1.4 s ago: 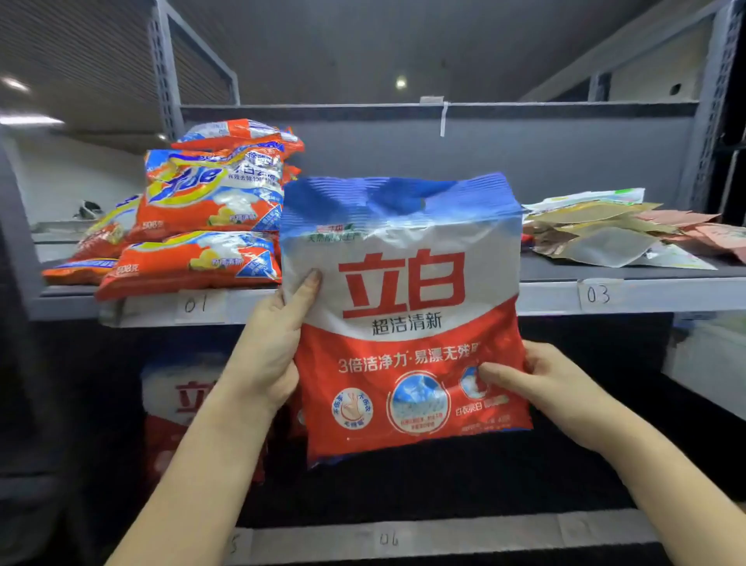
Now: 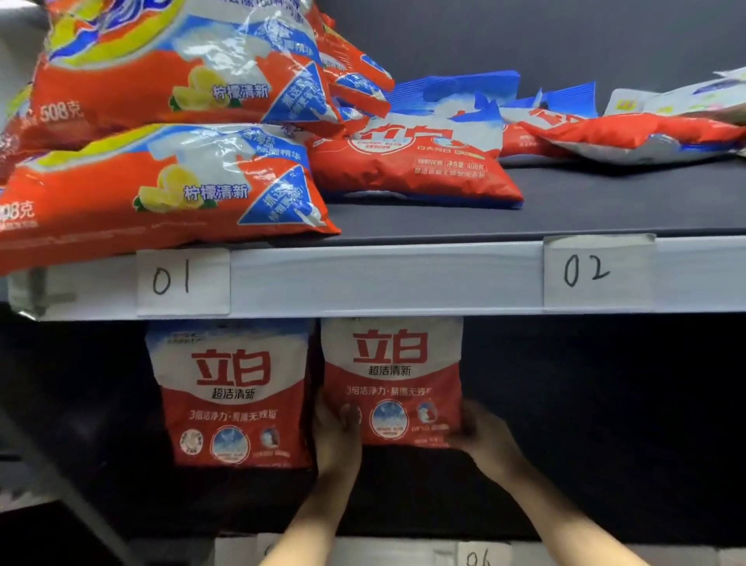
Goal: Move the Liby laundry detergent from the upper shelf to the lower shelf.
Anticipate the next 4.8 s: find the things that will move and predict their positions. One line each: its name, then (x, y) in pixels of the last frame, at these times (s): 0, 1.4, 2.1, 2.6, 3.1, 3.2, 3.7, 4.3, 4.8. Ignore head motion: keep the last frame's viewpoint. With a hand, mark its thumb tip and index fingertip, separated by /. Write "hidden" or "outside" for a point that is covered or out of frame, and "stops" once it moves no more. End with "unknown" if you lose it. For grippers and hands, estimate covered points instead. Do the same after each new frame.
red, white and blue Liby detergent bag: (392, 371) (484, 477) stops
red, white and blue Liby detergent bag: (414, 161) (414, 161) (432, 168) (463, 117) (561, 90) (568, 98) outside (585, 368) (426, 449)
left hand: (355, 405)/(323, 385) (469, 141)/(448, 132) (463, 145)/(452, 126) (459, 108)/(447, 101) outside/(448, 5) outside/(480, 5) outside (465, 452)/(502, 460) (335, 459)/(348, 459)
right hand: (432, 435)/(438, 407) (586, 182)/(565, 172) (468, 144)/(488, 131) (558, 48)/(607, 13) outside outside outside outside/(727, 553) (494, 553)/(494, 506)

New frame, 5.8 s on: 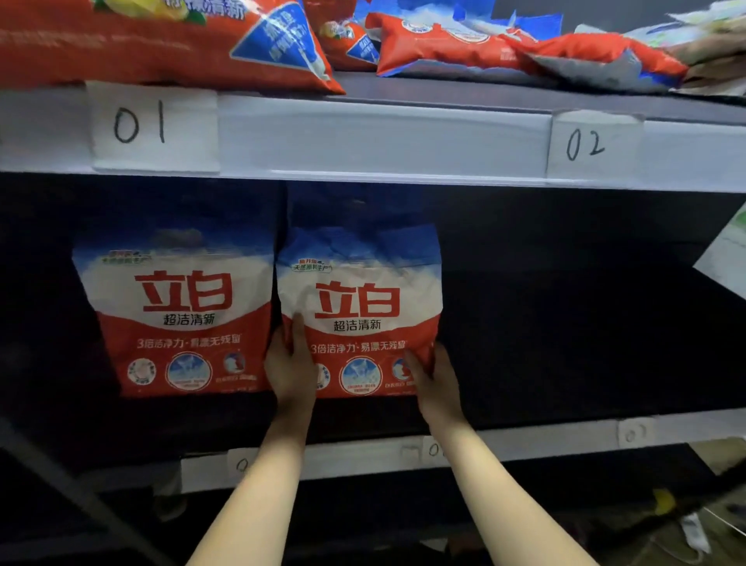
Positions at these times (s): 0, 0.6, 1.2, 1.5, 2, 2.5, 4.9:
red, white and blue Liby detergent bag: (606, 61) (606, 61) (606, 61) (606, 61) (606, 61) (602, 41) outside
left hand: (298, 316)/(302, 318) (375, 410)/(339, 383) outside outside outside/(517, 19) (565, 3)/(571, 12) (601, 246)/(580, 220)
right hand: (405, 348)/(411, 336) (474, 401)/(468, 379) outside outside (663, 22)/(646, 35) (643, 28)/(625, 48) (703, 364)/(671, 330)

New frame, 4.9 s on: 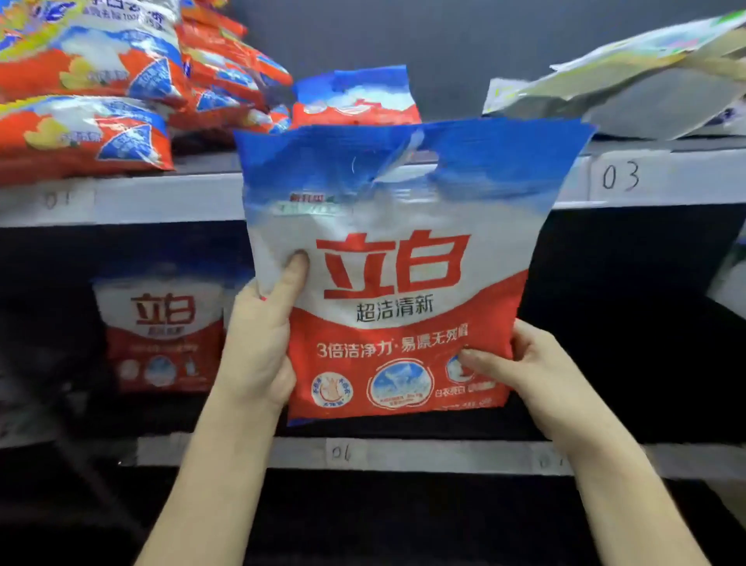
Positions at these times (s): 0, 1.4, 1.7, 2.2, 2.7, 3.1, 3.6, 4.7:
red, white and blue Liby detergent bag: (402, 274) (430, 262) (417, 263) stops
red, white and blue Liby detergent bag: (356, 103) (356, 103) (356, 103) (356, 103) (356, 103) (353, 107) (350, 94) outside
left hand: (306, 255)/(322, 240) (405, 264)/(404, 270) (415, 357)/(414, 352) (416, 304)/(411, 291) (338, 67)/(334, 82) (312, 94)/(297, 95) (321, 78)/(316, 97) outside
right hand: (459, 356)/(452, 330) (453, 305)/(456, 309) (442, 365)/(440, 352) (422, 321)/(422, 297) (427, 66)/(428, 72) (389, 102)/(394, 99) (382, 97)/(390, 99) (416, 1)/(420, 7)

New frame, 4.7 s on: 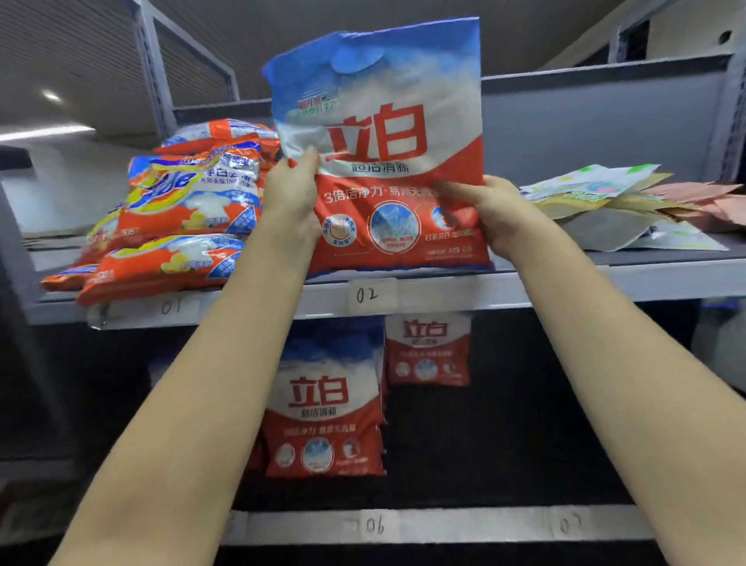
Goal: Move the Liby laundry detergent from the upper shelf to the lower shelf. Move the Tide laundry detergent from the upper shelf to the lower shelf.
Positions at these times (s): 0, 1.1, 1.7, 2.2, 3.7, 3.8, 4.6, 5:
red, white and blue Liby detergent bag: (385, 152) (436, 446) (438, 364) (429, 366) (423, 357) stops
orange Tide detergent bag: (192, 193) (192, 193) (192, 193) (192, 193) (192, 193) (192, 193) (189, 159) (269, 253)
left hand: (317, 151)/(324, 159) (384, 425)/(386, 433) (395, 341)/(399, 348) (413, 377)/(392, 360) (153, 237)/(164, 229) (132, 239)/(137, 230) (125, 181)/(123, 178) (218, 272)/(222, 267)
right hand: (432, 186)/(434, 187) (474, 498)/(479, 474) (460, 383)/(460, 370) (467, 384)/(463, 393) (237, 253)/(255, 248) (231, 239)/(253, 243) (245, 195)/(251, 191) (341, 319)/(357, 298)

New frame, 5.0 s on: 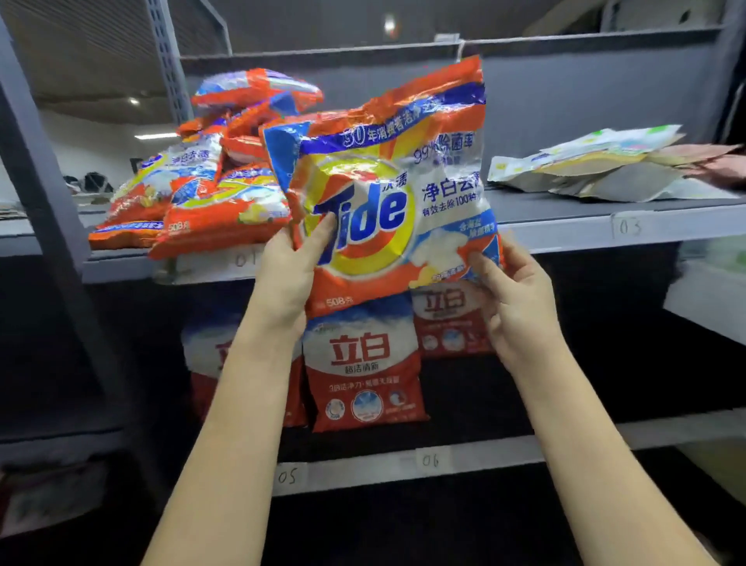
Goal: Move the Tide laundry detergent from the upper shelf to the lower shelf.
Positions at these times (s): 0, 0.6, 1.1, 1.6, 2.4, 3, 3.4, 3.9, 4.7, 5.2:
orange Tide detergent bag: (385, 193) (544, 421) (603, 386) (590, 335) (541, 299) (540, 293) stops
orange Tide detergent bag: (224, 212) (224, 212) (224, 212) (224, 212) (224, 212) (224, 212) (224, 212) (224, 212) (263, 202) (315, 200)
left hand: (332, 212)/(336, 207) (502, 414)/(500, 414) (557, 382)/(542, 387) (550, 339)/(545, 338) (517, 308)/(500, 303) (557, 377)/(548, 372) (511, 348)/(500, 349) (302, 222)/(291, 225) (203, 194)/(213, 208) (268, 198)/(264, 193)
right hand: (466, 251)/(466, 235) (604, 461)/(592, 457) (637, 417)/(630, 414) (612, 359)/(603, 356) (564, 330)/(564, 327) (578, 377)/(564, 368) (530, 346)/(515, 333) (374, 217)/(367, 209) (278, 193)/(294, 197) (364, 213)/(369, 199)

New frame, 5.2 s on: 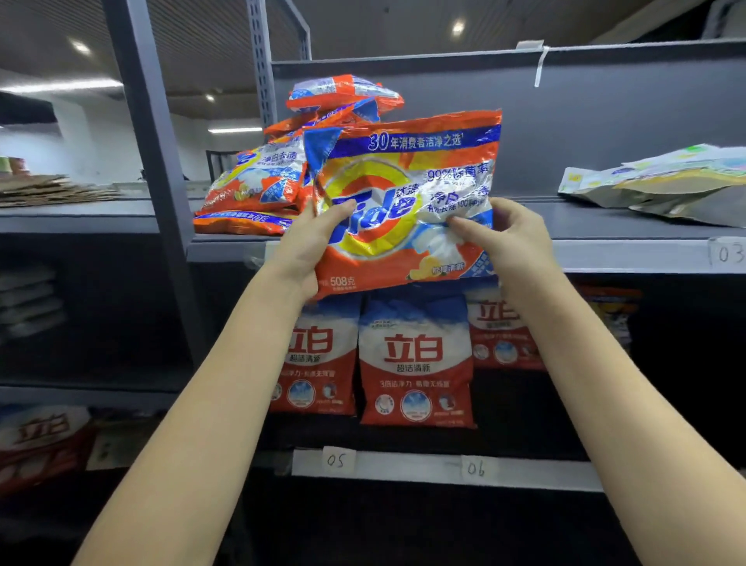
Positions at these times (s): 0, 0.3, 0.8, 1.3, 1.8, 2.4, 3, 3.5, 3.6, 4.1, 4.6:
orange Tide detergent bag: (402, 204) (468, 296) (600, 417) (694, 429) (678, 381) (616, 334) (618, 343) (618, 343) (618, 343) hidden hidden
left hand: (358, 199)/(354, 194) (413, 279)/(417, 271) (545, 378)/(545, 376) (632, 396)/(624, 400) (628, 360)/(626, 362) (577, 321)/(577, 327) (604, 411)/(593, 404) (604, 321)/(584, 311) (573, 292)/(562, 287) (293, 178)/(295, 181) (245, 169)/(230, 176)
right hand: (447, 220)/(452, 206) (516, 320)/(521, 304) (630, 453)/(612, 440) (727, 459)/(714, 452) (704, 399)/(697, 392) (649, 345)/(644, 354) (642, 413)/(627, 397) (631, 320)/(614, 305) (611, 286)/(596, 275) (364, 202)/(365, 201) (257, 169)/(288, 174)

